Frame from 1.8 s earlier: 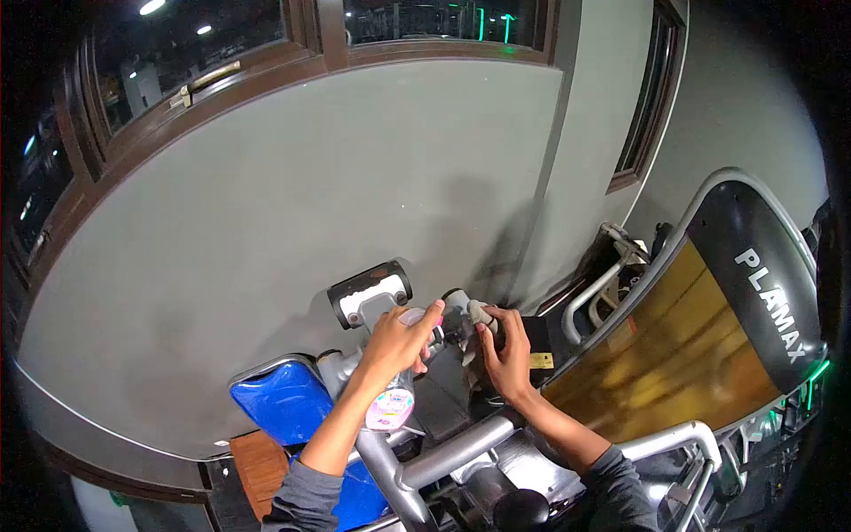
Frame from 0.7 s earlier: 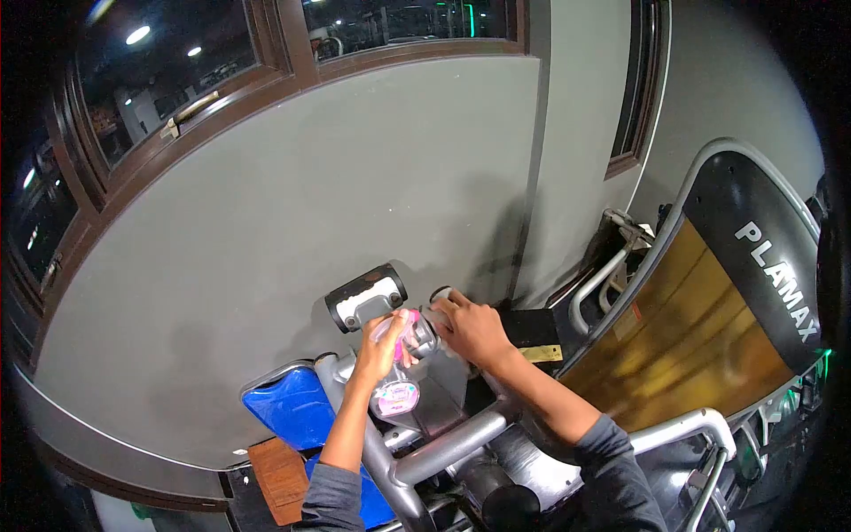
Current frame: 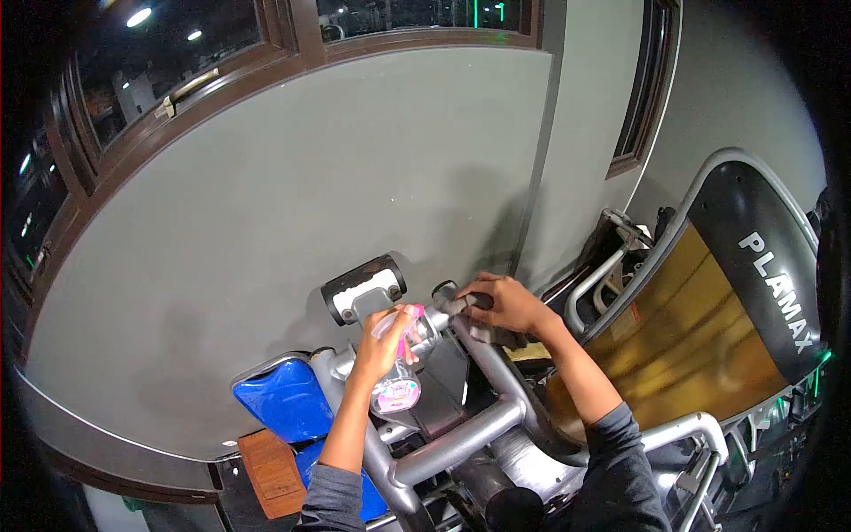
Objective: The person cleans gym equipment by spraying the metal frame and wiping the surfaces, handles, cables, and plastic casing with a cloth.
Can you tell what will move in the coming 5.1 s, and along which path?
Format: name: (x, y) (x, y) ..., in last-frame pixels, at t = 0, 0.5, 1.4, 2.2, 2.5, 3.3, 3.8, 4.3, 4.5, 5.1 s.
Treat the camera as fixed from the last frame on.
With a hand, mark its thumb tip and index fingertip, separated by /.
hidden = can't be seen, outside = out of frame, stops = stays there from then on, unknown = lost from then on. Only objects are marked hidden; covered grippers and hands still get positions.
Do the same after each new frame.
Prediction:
clear spray bottle with pink nozzle: (396, 364) (397, 365) (401, 367) (396, 369) (394, 369) (399, 365) (399, 366) (400, 365) (412, 373) (418, 384)
grey cleaning cloth: (479, 313) (461, 288) (461, 322) (470, 324) (507, 354) (501, 330) (465, 339) (465, 339) (487, 373) (519, 372)
left hand: (408, 307)/(419, 320) (408, 305)/(421, 318) (411, 309)/(421, 320) (415, 311)/(423, 325) (416, 311)/(423, 329) (425, 317)/(429, 328) (422, 316)/(424, 332) (432, 320)/(427, 338) (446, 319)/(442, 340) (446, 316)/(451, 344)
right hand: (470, 310)/(459, 293) (427, 284)/(427, 286) (466, 331)/(459, 314) (467, 328)/(470, 309) (482, 342)/(474, 318) (488, 309)/(487, 301) (466, 350)/(461, 334) (469, 355)/(466, 338) (495, 380)/(487, 368) (505, 381)/(497, 367)

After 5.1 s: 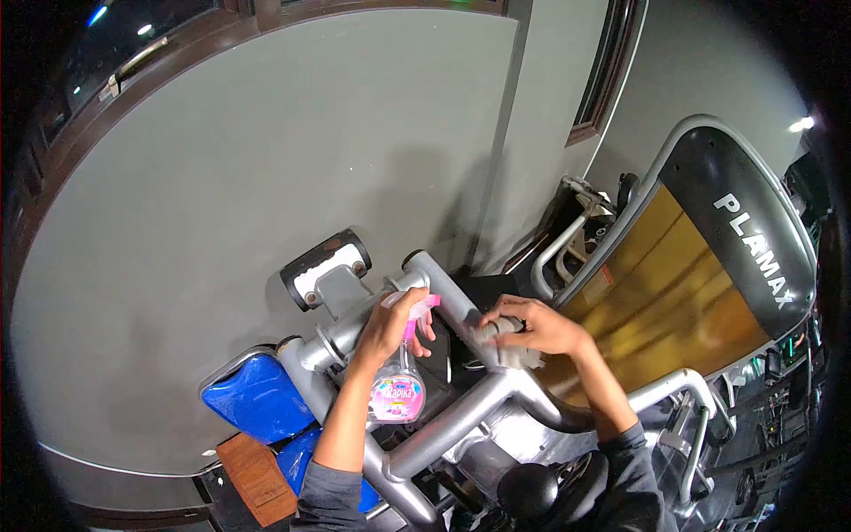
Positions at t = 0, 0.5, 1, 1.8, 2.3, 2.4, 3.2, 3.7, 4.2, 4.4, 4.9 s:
clear spray bottle with pink nozzle: (400, 366) (398, 364) (402, 366) (443, 435) (446, 456) (449, 454) (443, 452) (446, 453) (446, 454) (447, 452) (453, 454)
grey cleaning cloth: (508, 340) (541, 342) (541, 345) (519, 327) (483, 346) (473, 341) (551, 367) (553, 361) (536, 361) (525, 346) (532, 360)
left hand: (424, 286)/(430, 317) (416, 282)/(430, 307) (409, 278)/(425, 309) (473, 339)/(467, 369) (441, 372)/(455, 395) (441, 373)/(458, 396) (429, 387)/(444, 394) (431, 389)/(446, 393) (429, 394)/(448, 399) (432, 394)/(451, 400) (446, 397)/(460, 397)
right hand: (494, 351)/(483, 337) (515, 337)/(510, 334) (519, 348)/(515, 338) (508, 323)/(502, 309) (489, 367)/(480, 343) (477, 356)/(473, 334) (530, 379)/(506, 360) (531, 368)/(523, 350) (521, 363)/(506, 344) (512, 341)/(499, 326) (528, 372)/(515, 355)

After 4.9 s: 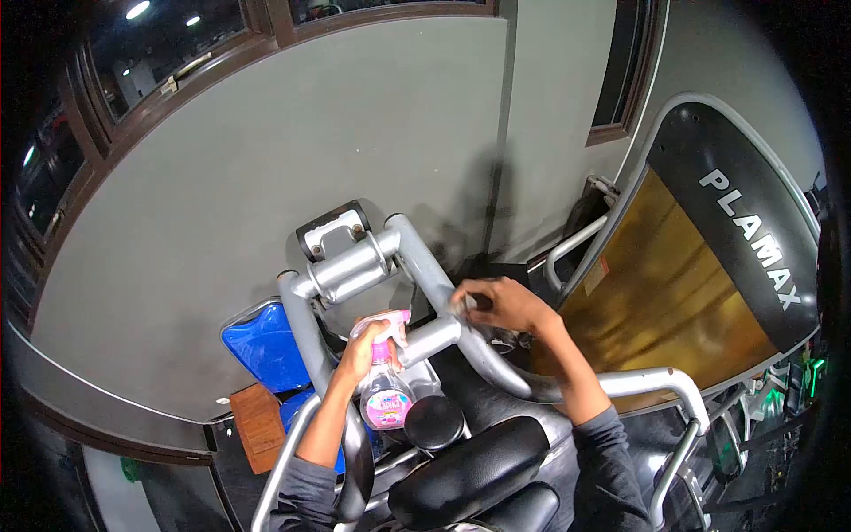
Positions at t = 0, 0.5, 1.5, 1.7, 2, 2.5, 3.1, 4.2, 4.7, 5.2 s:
clear spray bottle with pink nozzle: (384, 376) (386, 379) (383, 381) (384, 380) (388, 382) (389, 379) (414, 381) (404, 460) (476, 512) (492, 514)
grey cleaning cloth: (472, 309) (476, 339) (515, 353) (487, 321) (511, 342) (506, 338) (522, 335) (489, 360) (479, 360) (514, 374)
left hand: (383, 320)/(402, 329) (392, 331)/(407, 335) (391, 327)/(406, 339) (394, 328)/(407, 340) (393, 323)/(410, 335) (385, 319)/(405, 335) (469, 327)/(460, 349) (478, 361)/(460, 382) (513, 429)/(503, 430) (491, 440)/(500, 441)
right hand: (467, 319)/(457, 301) (478, 345)/(469, 331) (499, 359)/(481, 347) (483, 333)/(472, 316) (493, 340)/(481, 327) (487, 338)/(479, 330) (506, 327)/(495, 323) (494, 372)/(483, 353) (483, 372)/(476, 357) (519, 391)/(506, 376)

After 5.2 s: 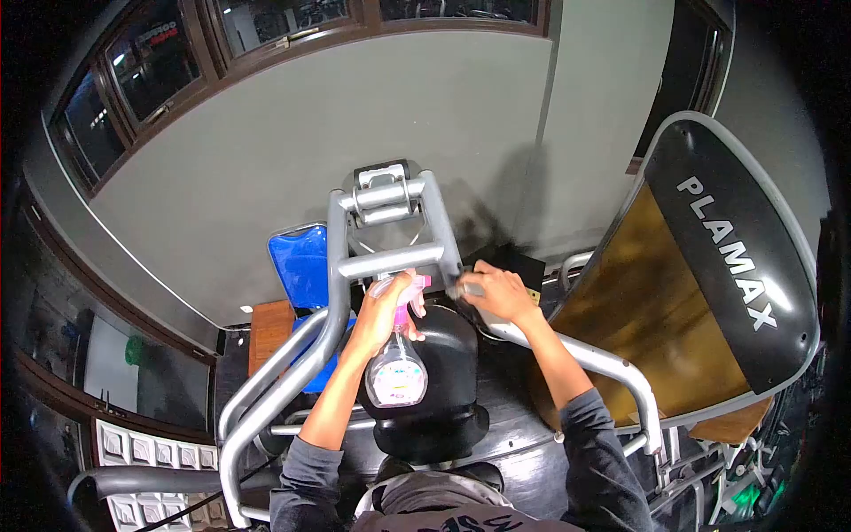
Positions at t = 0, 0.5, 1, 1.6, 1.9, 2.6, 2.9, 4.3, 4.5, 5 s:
grey cleaning cloth: (468, 289) (474, 281) (484, 288) (478, 282) (497, 303) (467, 294) (489, 311) (522, 293) stops
left hand: (409, 269)/(423, 292) (409, 268)/(424, 295) (409, 264)/(425, 291) (405, 261)/(420, 294) (400, 261)/(418, 290) (377, 264)/(409, 297) (383, 269)/(414, 290) (414, 276)/(433, 295) (413, 273)/(431, 296) (430, 309)/(435, 332)
right hand: (468, 304)/(462, 289) (467, 285)/(476, 274) (472, 289)/(474, 281) (470, 283)/(474, 275) (487, 307)/(481, 298) (471, 308)/(466, 292) (488, 321)/(482, 304) (518, 291)/(527, 283) stops

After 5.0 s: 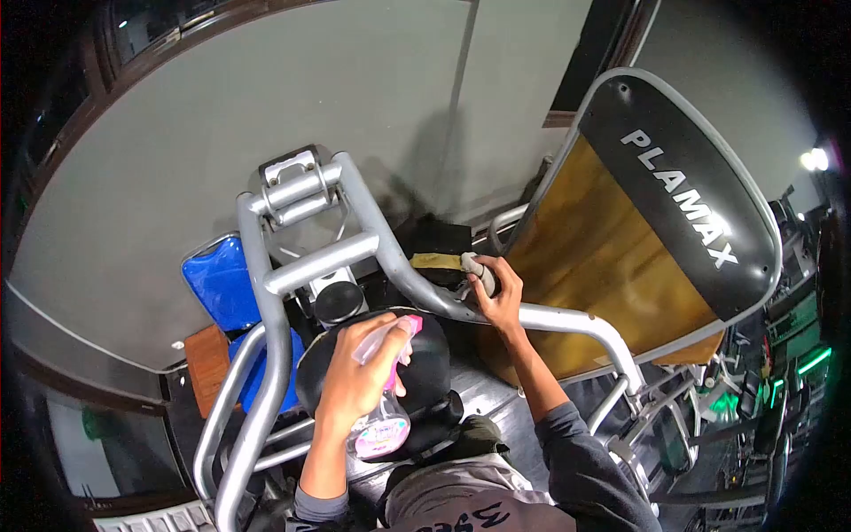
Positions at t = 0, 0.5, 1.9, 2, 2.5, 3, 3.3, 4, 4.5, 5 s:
clear spray bottle with pink nozzle: (383, 396) (468, 383) (476, 367) (475, 368) (465, 381) (463, 384) stops
grey cleaning cloth: (477, 275) (485, 277) (504, 307) (492, 300) (482, 287) (489, 289) (467, 310) (486, 321) (497, 324) (491, 312)
left hand: (404, 323)/(411, 346) (468, 312)/(467, 328) (483, 349)/(474, 355) (483, 352)/(474, 358) (479, 360)/(472, 363) (475, 362)/(469, 367) stops
right hand: (472, 275)/(478, 261) (482, 259)/(476, 253) (498, 318)/(483, 310) (483, 305)/(469, 295) (455, 290)/(453, 289) (478, 298)/(465, 285) (474, 316)/(462, 307) (490, 327)/(480, 325) (508, 331)/(498, 324) (492, 320)/(484, 307)

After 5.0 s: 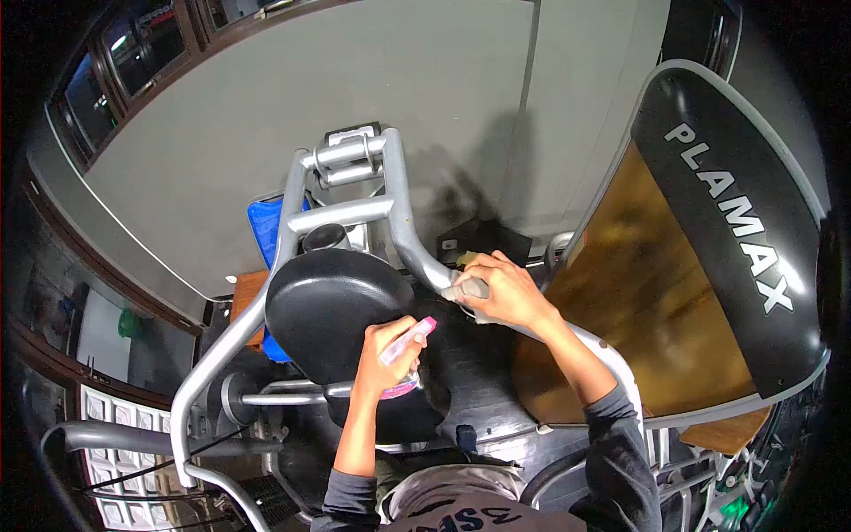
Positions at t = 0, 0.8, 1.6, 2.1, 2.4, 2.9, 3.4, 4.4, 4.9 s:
clear spray bottle with pink nozzle: (403, 358) (405, 358) (408, 360) (448, 367) (447, 367) (444, 362) (449, 360) (460, 354) (472, 344)
grey cleaning cloth: (471, 293) (531, 294) (521, 296) (556, 315) (550, 318) (515, 317) (498, 320) (523, 316) (541, 307)
left hand: (422, 334)/(422, 343) (427, 339)/(421, 344) (429, 334)/(423, 344) (479, 321)/(474, 341) (474, 316)/(473, 335) (457, 315)/(466, 328) (446, 318)/(465, 327) (462, 303)/(482, 313) (477, 285)/(503, 297)
right hand: (468, 301)/(465, 285) (499, 289)/(502, 285) (517, 307)/(512, 294) (559, 325)/(549, 307) (554, 328)/(545, 309) (519, 326)/(509, 307) (504, 332)/(497, 316) (525, 321)/(520, 304) (527, 306)/(524, 290)

